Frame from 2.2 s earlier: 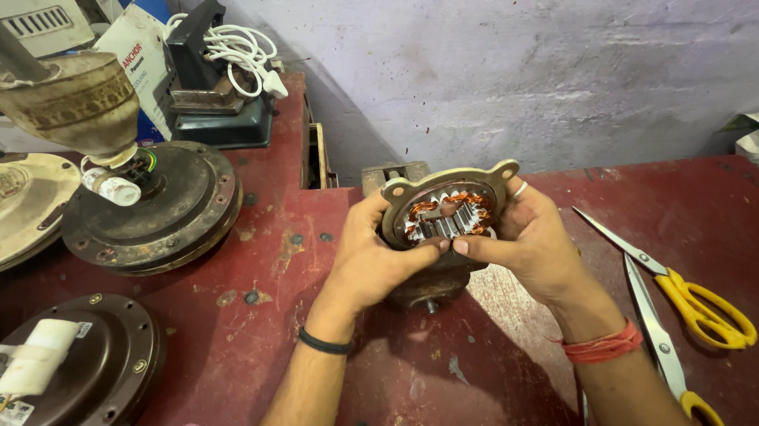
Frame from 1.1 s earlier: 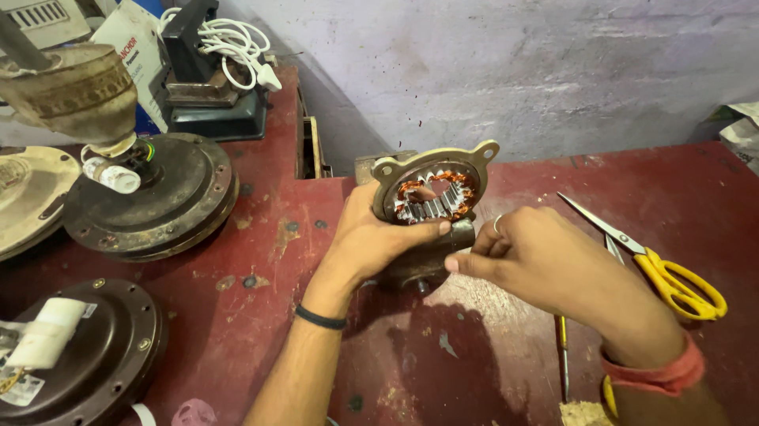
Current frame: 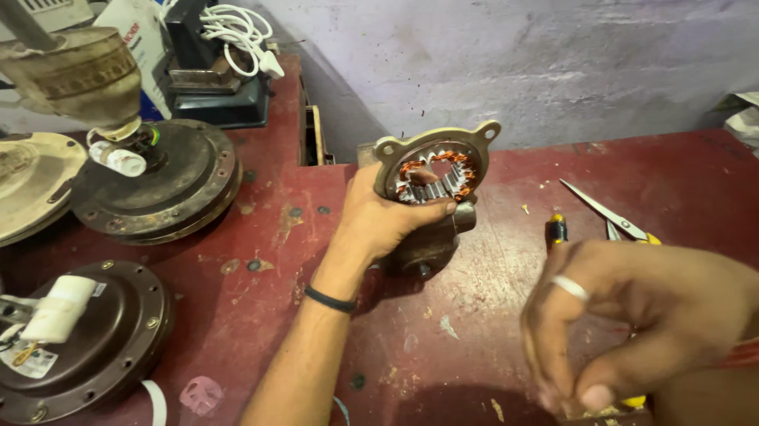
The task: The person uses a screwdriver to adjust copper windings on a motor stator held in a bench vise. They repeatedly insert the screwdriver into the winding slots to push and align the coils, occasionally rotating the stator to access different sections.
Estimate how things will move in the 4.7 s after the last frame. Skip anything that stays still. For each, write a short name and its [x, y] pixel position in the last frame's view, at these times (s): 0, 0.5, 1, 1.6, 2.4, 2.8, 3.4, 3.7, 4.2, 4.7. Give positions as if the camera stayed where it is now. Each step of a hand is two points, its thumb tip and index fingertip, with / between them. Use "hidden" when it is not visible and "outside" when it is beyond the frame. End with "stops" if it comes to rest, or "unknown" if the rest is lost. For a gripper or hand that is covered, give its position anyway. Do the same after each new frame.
yellow-handled screwdriver: [557, 240] [557, 240] [557, 240] [557, 240] [557, 240] [557, 240] [557, 240] [557, 240] [563, 271] [636, 269]
left hand: [450, 210]/[432, 187] [346, 155]/[363, 110] [466, 241]/[484, 216] [458, 247]/[468, 220] [441, 217]/[432, 178] [436, 208]/[434, 178] [432, 203]/[433, 173] [434, 211]/[439, 181] [439, 211]/[437, 172] [431, 221]/[437, 185]
right hand: [574, 394]/[570, 386] [453, 254]/[472, 269] [514, 284]/[502, 289] [502, 225]/[500, 226] [510, 229]/[519, 216] [445, 203]/[487, 159] [446, 208]/[455, 160] [459, 212]/[460, 162] [554, 284]/[576, 293] [602, 252]/[603, 262]

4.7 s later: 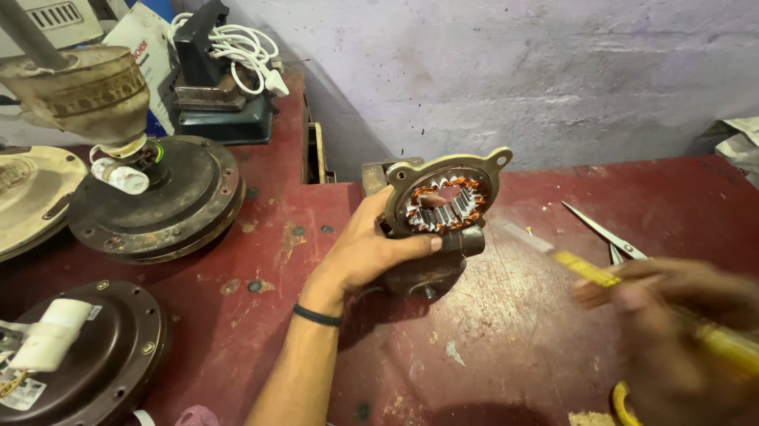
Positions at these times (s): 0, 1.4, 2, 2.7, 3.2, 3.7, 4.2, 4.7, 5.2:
yellow-handled screwdriver: [646, 302] [540, 324] [527, 324] [522, 331] [515, 325] [507, 324] [503, 323] [510, 321] [512, 316]
left hand: [434, 245]/[439, 208] [434, 240]/[439, 206] [431, 229]/[438, 205] [435, 236]/[439, 207] [433, 234]/[439, 200] [434, 234]/[441, 205] [435, 234]/[430, 188] [434, 234]/[430, 199] [434, 235]/[433, 200]
right hand: [607, 280]/[609, 290] [511, 297]/[525, 299] [499, 304]/[516, 310] [500, 305]/[518, 308] [494, 298]/[514, 310] [486, 297]/[501, 303] [480, 290]/[494, 298] [492, 302]/[496, 300] [490, 305]/[496, 300]

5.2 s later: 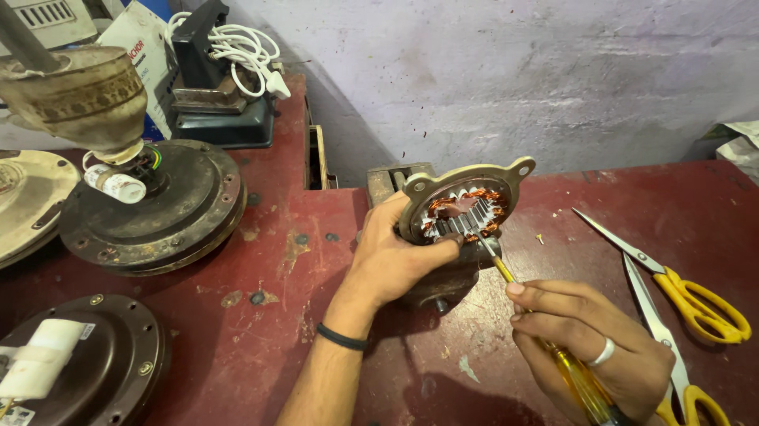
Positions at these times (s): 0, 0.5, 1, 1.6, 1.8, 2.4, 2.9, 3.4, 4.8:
yellow-handled screwdriver: [546, 336] [541, 335] [544, 333] [538, 333] [533, 332] [545, 337] [569, 360] [566, 345] [598, 345]
right hand: [516, 321]/[524, 317] [510, 311]/[519, 313] [516, 319]/[526, 316] [505, 311]/[514, 307] [505, 309]/[515, 306] [515, 313]/[530, 322] [542, 332]/[564, 336] [539, 319]/[546, 323] [577, 306]/[590, 317]

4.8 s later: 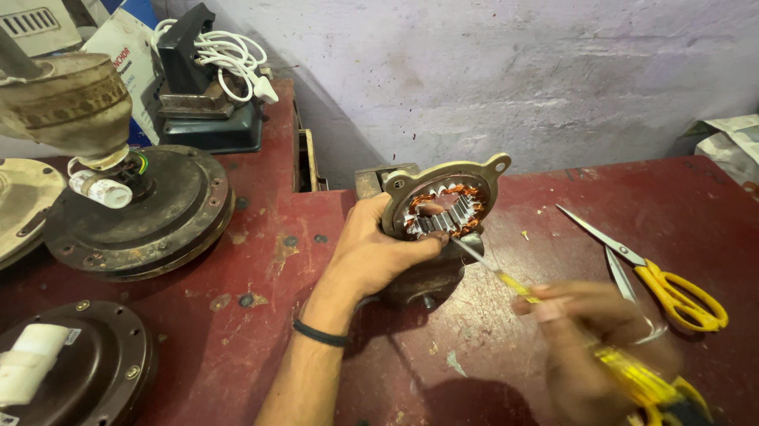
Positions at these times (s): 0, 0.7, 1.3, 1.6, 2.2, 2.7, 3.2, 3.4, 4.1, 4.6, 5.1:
yellow-handled screwdriver: [575, 337] [520, 324] stops
left hand: [440, 244]/[440, 216] [441, 244]/[441, 221] [442, 241]/[438, 207] [443, 243]/[440, 206] [440, 239]/[434, 201] [445, 241]/[441, 201] [455, 241]/[443, 197] [454, 239]/[446, 193] [454, 243]/[448, 196] [450, 209]/[447, 195] [427, 231]/[434, 207]
right hand: [552, 299]/[564, 309] [523, 228]/[526, 182] [456, 241]/[459, 175] [456, 239]/[469, 175] [484, 271]/[500, 263] [473, 278]/[480, 281] [486, 322]/[475, 317] [484, 243]/[476, 237] [464, 219]/[474, 206] [448, 251]/[454, 234] [450, 246]/[452, 235]

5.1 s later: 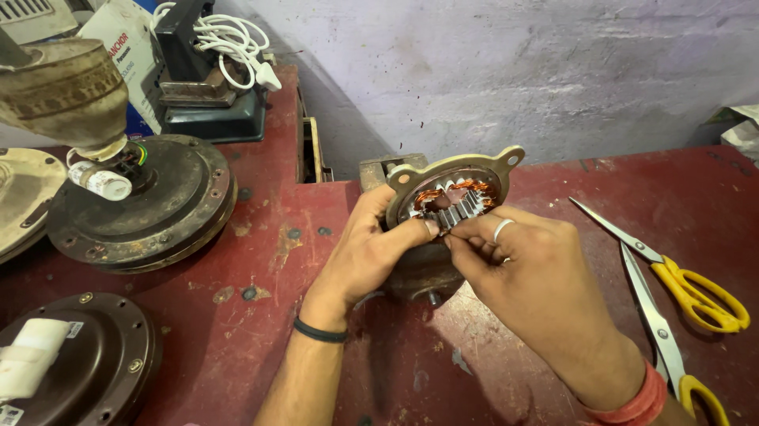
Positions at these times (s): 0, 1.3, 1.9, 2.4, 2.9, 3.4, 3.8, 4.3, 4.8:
left hand: [431, 226]/[438, 200] [451, 232]/[449, 206] [444, 245]/[445, 204] [420, 234]/[432, 209] [434, 243]/[438, 214] [447, 245]/[442, 216] [445, 230]/[442, 207] [433, 233]/[436, 213] [437, 236]/[435, 214]
right hand: [455, 242]/[457, 231] [482, 255]/[486, 249] [461, 235]/[485, 241] [464, 229]/[472, 243] [464, 231]/[490, 242] [471, 230]/[505, 229] [462, 229]/[491, 188] [460, 232]/[480, 174] [454, 234]/[469, 180]

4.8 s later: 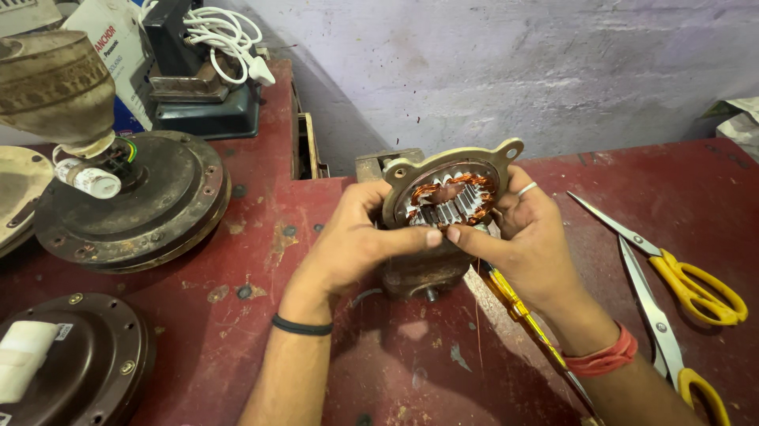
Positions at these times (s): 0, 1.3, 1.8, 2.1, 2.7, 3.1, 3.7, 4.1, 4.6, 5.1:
left hand: [435, 233]/[432, 211] [437, 227]/[427, 196] [435, 230]/[437, 190] [435, 232]/[444, 195] [437, 230]/[444, 198] [437, 235]/[434, 194] [437, 229]/[436, 192] [438, 230]/[434, 191] [442, 235]/[437, 197] [442, 228]/[431, 185]
right hand: [452, 231]/[466, 176] [457, 230]/[463, 169] [473, 275]/[486, 273] [473, 273]/[481, 265] [501, 284]/[505, 277] [495, 285]/[505, 272] [459, 228]/[476, 170] [456, 228]/[473, 174] [462, 229]/[473, 166] [457, 230]/[468, 169]

